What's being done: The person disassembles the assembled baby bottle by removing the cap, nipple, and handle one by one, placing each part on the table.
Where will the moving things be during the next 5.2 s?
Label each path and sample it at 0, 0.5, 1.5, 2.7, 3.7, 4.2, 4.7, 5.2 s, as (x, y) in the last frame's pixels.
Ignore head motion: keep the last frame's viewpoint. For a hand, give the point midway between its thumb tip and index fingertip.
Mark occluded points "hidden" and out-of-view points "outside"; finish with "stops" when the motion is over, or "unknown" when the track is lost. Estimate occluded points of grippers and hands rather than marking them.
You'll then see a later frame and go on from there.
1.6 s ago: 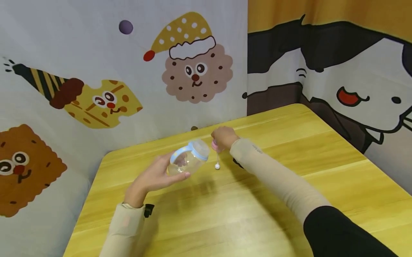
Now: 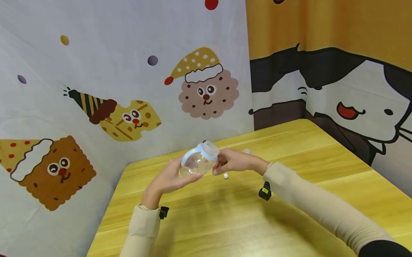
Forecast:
clear baby bottle body: (199, 160) (201, 161) (196, 159) (179, 164) (179, 164) (181, 165) (181, 164) (181, 161)
pale blue-white bottle handle: (199, 149) (201, 150) (201, 142) (204, 146) (208, 154) stops
left hand: (201, 168) (204, 168) (196, 169) (181, 172) (181, 171) (182, 171) (182, 171) (182, 167)
right hand: (212, 170) (211, 170) (211, 159) (214, 158) (219, 164) (219, 164) (220, 165) (221, 162)

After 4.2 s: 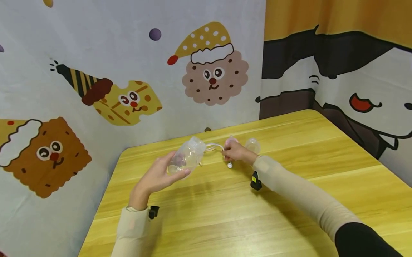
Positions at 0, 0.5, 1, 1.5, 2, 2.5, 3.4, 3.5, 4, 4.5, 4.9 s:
clear baby bottle body: (187, 156) (187, 155) (187, 153) (183, 145) (183, 142) (184, 141) (184, 148) (184, 149) (183, 150) stops
left hand: (188, 163) (188, 163) (188, 159) (185, 152) (183, 144) (185, 141) (184, 147) (184, 147) (185, 149) (182, 150) (170, 133)
right hand: (224, 155) (225, 156) (226, 153) (227, 149) (231, 148) (235, 149) (236, 149) (237, 149) (239, 149) (233, 147) (242, 135)

